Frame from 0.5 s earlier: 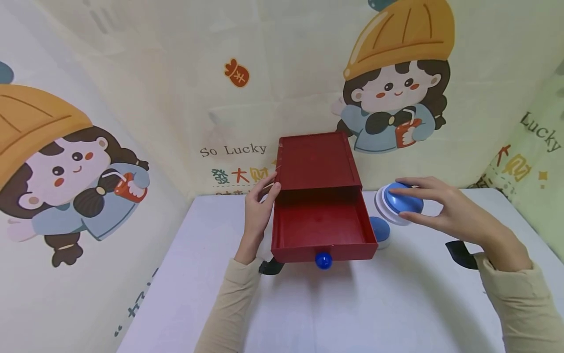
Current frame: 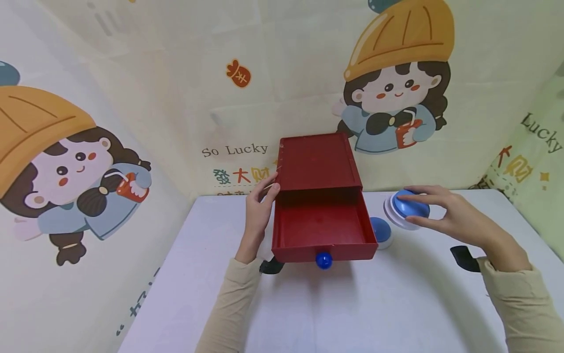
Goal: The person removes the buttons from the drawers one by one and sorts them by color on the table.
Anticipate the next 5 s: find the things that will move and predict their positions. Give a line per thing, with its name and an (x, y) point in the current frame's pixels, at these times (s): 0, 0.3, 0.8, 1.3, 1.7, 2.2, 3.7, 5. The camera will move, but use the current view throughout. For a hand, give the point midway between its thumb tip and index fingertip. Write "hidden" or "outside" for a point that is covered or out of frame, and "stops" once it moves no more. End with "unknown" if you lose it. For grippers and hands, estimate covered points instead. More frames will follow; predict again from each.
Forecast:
blue button with white base: (407, 209) (410, 214) (411, 217) (411, 222) (411, 227) (410, 232) stops
right hand: (407, 213) (410, 217) (411, 220) (409, 222) (409, 227) (407, 232) (410, 219) (399, 222)

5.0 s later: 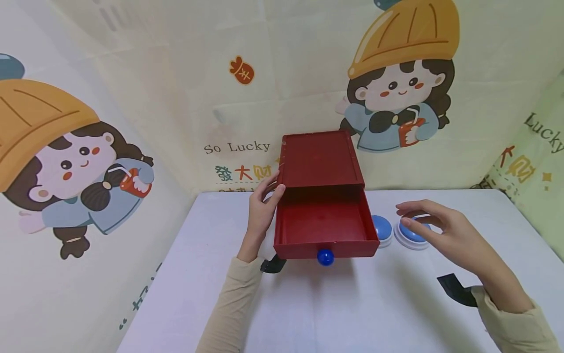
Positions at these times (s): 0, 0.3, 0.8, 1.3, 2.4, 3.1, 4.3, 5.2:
right hand: (402, 219) (397, 224) (397, 232) (388, 241) (360, 259) (344, 264) (325, 268) (321, 264)

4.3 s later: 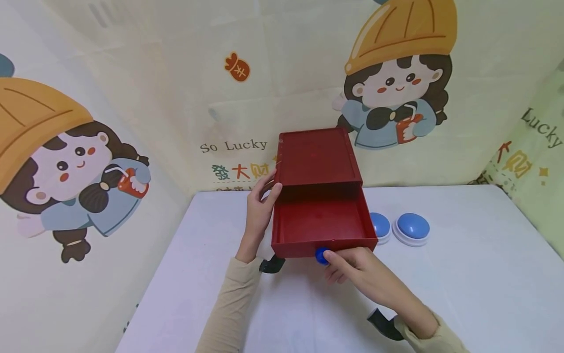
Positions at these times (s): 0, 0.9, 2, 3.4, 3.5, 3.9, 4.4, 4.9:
red drawer with blue knob: (323, 228) (321, 226) (320, 219) (319, 209) (320, 208) (318, 205) (318, 202) (318, 199)
right hand: (324, 266) (319, 262) (318, 250) (316, 231) (316, 230) (314, 222) (316, 215) (315, 211)

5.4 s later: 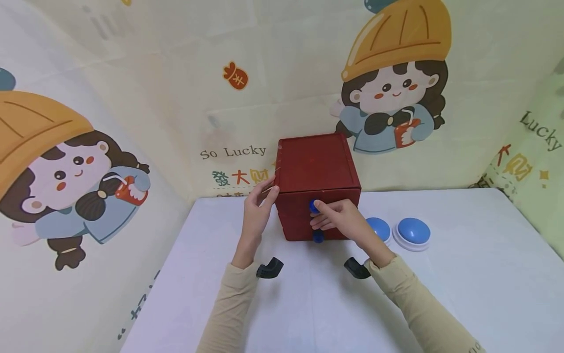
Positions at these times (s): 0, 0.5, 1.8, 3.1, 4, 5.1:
right hand: (313, 212) (313, 210) (326, 224) (314, 231) (314, 240) (316, 250)

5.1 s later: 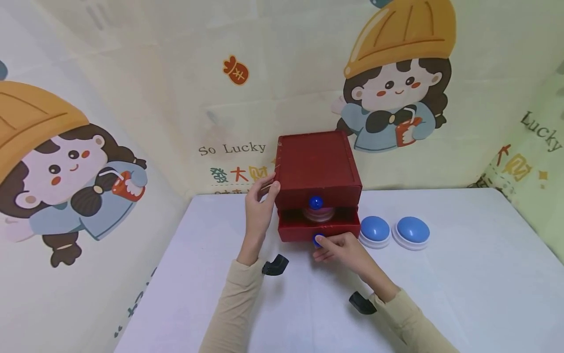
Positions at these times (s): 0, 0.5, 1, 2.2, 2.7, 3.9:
red drawer with blue knob: (318, 227) (319, 230) (319, 233) (320, 239) (322, 241) (322, 244)
right hand: (316, 249) (317, 253) (318, 259) (320, 269) (320, 274) (319, 278)

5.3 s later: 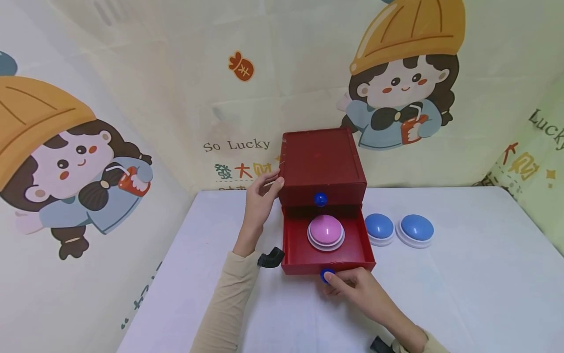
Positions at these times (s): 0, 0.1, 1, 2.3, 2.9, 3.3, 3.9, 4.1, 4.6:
right hand: (325, 285) (324, 286) (325, 284) (354, 273) (362, 258) (360, 250) (353, 240) (349, 237) (340, 236)

